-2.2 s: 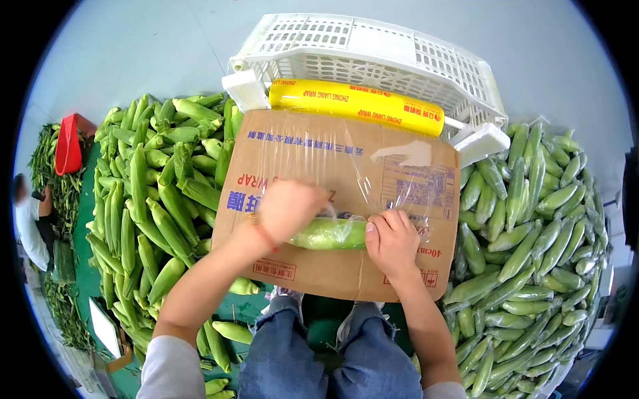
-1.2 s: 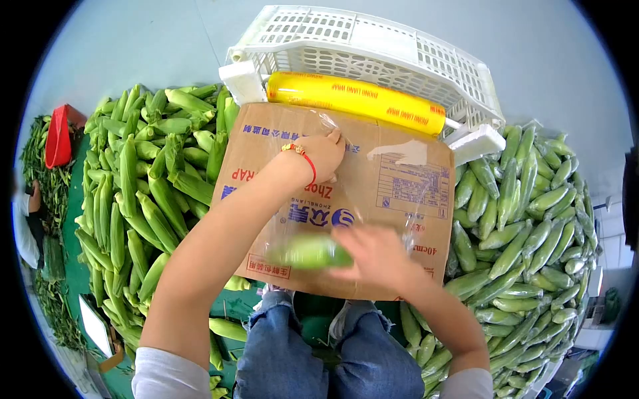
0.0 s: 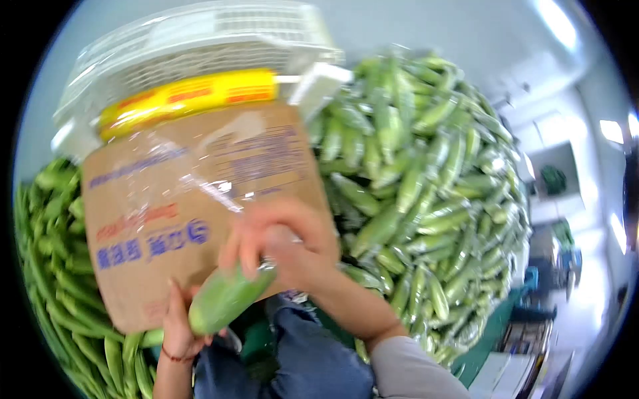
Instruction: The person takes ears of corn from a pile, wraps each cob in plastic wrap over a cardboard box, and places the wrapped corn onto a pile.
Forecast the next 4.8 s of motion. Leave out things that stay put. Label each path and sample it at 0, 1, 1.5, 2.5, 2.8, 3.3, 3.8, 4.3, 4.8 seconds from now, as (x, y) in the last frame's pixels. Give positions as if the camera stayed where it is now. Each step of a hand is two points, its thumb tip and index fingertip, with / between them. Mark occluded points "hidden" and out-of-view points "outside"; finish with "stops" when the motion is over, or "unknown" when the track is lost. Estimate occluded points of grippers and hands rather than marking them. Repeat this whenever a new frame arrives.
yellow roll of plastic wrap: (188, 99) (188, 99) (178, 103) (176, 103) (176, 103) (176, 103) (178, 101) (184, 101) (199, 96)
long green ear of corn: hidden hidden hidden (81, 307) (233, 269) (185, 259) (216, 288) (211, 286) (178, 242)
left hand: (172, 283)/(215, 292) (145, 271)/(127, 238) (116, 304)/(116, 300) (104, 347)/(92, 319) (210, 301)/(209, 263) (122, 271)/(124, 267) (220, 301)/(188, 261) (213, 290)/(189, 263) (181, 210)/(171, 154)
right hand: (256, 257)/(240, 232) (410, 162)/(407, 152) (326, 218)/(328, 220) (307, 280)/(310, 278) (326, 287)/(324, 284) (222, 241)/(226, 218) (221, 270)/(235, 253) (236, 293)/(212, 256) (198, 254)/(194, 222)

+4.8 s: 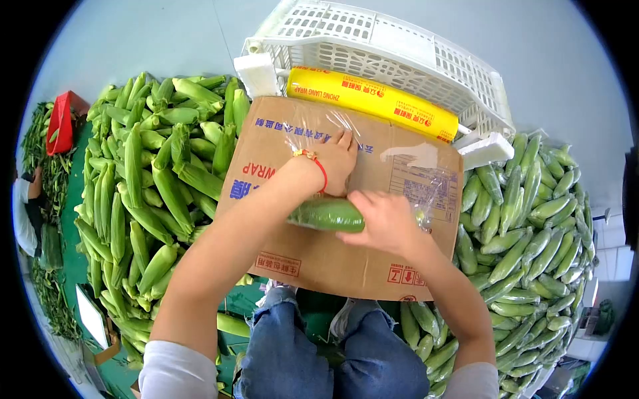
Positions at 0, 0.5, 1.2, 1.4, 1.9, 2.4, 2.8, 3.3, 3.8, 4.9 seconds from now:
long green ear of corn: (334, 215) (317, 302) (381, 274) (377, 260) (355, 279) (410, 288) (511, 276) hidden hidden hidden
left hand: (340, 190)/(352, 140) (341, 223)/(354, 160) (369, 230)/(382, 179) (373, 203)/(370, 153) (275, 232)/(288, 247) (304, 281)/(307, 255) (385, 302)/(417, 264) (291, 238)/(293, 203) (258, 239)/(252, 234) (166, 280)/(151, 264)
right hand: (346, 233)/(359, 207) (343, 318)/(350, 288) (397, 258)/(347, 286) (388, 246)/(344, 289) (391, 296)/(399, 260) (509, 288)/(508, 255) (483, 279)/(477, 272) (502, 244)/(513, 229) (446, 259)/(444, 256) (417, 286)/(415, 287)

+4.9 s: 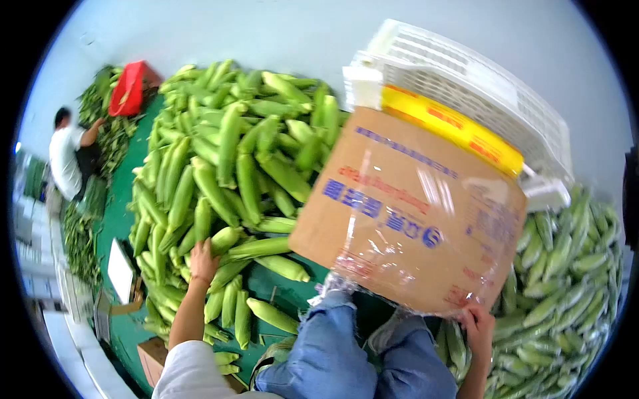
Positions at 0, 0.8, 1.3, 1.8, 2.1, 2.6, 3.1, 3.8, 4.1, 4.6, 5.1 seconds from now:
pale green ear of corn: (216, 244) (444, 275) (423, 245) (423, 283) (441, 240) (426, 219) (432, 313) (430, 267) (443, 294) (508, 287) hidden
left hand: (220, 259)/(208, 240) (415, 281)/(443, 263) (367, 234)/(369, 230) (418, 285)/(421, 250) (433, 235)/(436, 219) (433, 193)/(448, 161) (454, 218)/(463, 186) (388, 233)/(389, 233) (402, 305)/(398, 267) (478, 320)/(478, 264) (400, 286)/(414, 262)
right hand: (466, 312)/(464, 312) (463, 330)/(464, 323) (445, 254)/(458, 240) (428, 271)/(442, 264) (433, 264)/(452, 234) (435, 238)/(446, 210) (434, 336)/(438, 307) (468, 270)/(466, 256) (486, 263)/(483, 245) (523, 296)/(518, 259) unknown

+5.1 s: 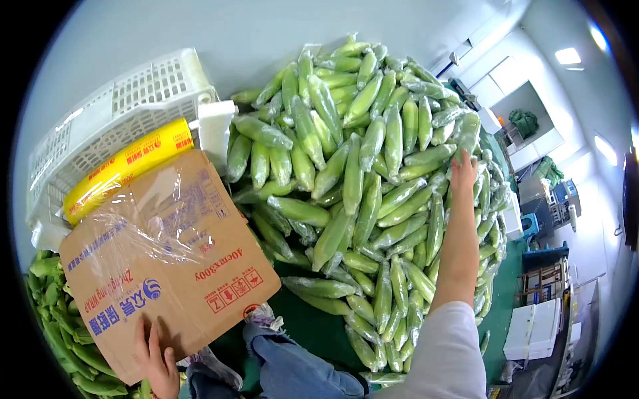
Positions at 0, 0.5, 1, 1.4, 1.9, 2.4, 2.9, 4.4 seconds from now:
slender green ear of corn: (131, 394) (131, 394) (131, 394) (150, 385) (139, 382) (161, 318) (155, 307) (181, 361)
left hand: (169, 348)/(154, 325) (110, 298)/(98, 280) (146, 386)/(140, 385) (156, 397)/(138, 385) outside (160, 347)/(137, 323) (128, 298)/(122, 295) (139, 280)/(122, 235)
right hand: (458, 151)/(464, 152) (211, 258)/(203, 244) (256, 300)/(258, 300) (255, 305)/(255, 305) (248, 310)/(248, 306) (180, 317)/(169, 289) (158, 300)/(163, 281) (198, 359)/(179, 331)

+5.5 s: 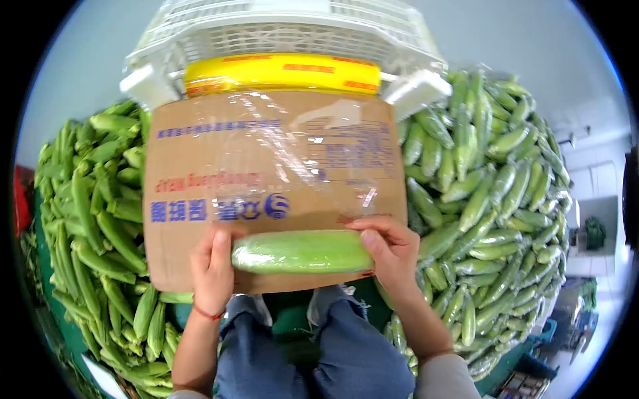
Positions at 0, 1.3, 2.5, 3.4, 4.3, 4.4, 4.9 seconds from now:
light green ear of corn: hidden hidden (187, 319) (263, 233) (261, 214) (262, 218) (250, 193)
left hand: (218, 229)/(234, 232) (222, 242)/(214, 206) (177, 323)/(185, 312) (219, 283)/(203, 263) (246, 163)/(232, 157) (248, 191)/(236, 197) (253, 161)/(250, 112)
right hand: (359, 237)/(350, 224) (470, 210)/(468, 203) (359, 276)/(361, 272) (294, 235)/(305, 206) (276, 245)/(266, 207) (278, 241)/(269, 199) (275, 213)/(269, 173)

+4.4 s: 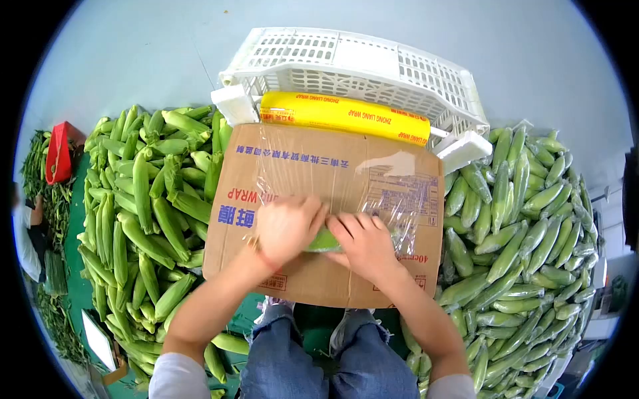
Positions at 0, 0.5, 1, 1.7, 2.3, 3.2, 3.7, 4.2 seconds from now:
light green ear of corn: (324, 237) (321, 215) (331, 330) (314, 254) (367, 282) (584, 290) hidden hidden
left hand: (316, 213)/(305, 216) (321, 190)/(325, 148) (323, 195)/(327, 157) (281, 203)/(285, 196) (308, 293)/(314, 271) (324, 280)/(335, 255) (280, 239)/(282, 210) (233, 279)/(230, 277)
right hand: (331, 260)/(333, 223) (333, 236)/(337, 202) (348, 346)/(351, 308) (332, 299)/(332, 258) (448, 227)/(435, 211) (586, 297)/(579, 291) (411, 267)/(416, 250) (412, 288)/(412, 289)

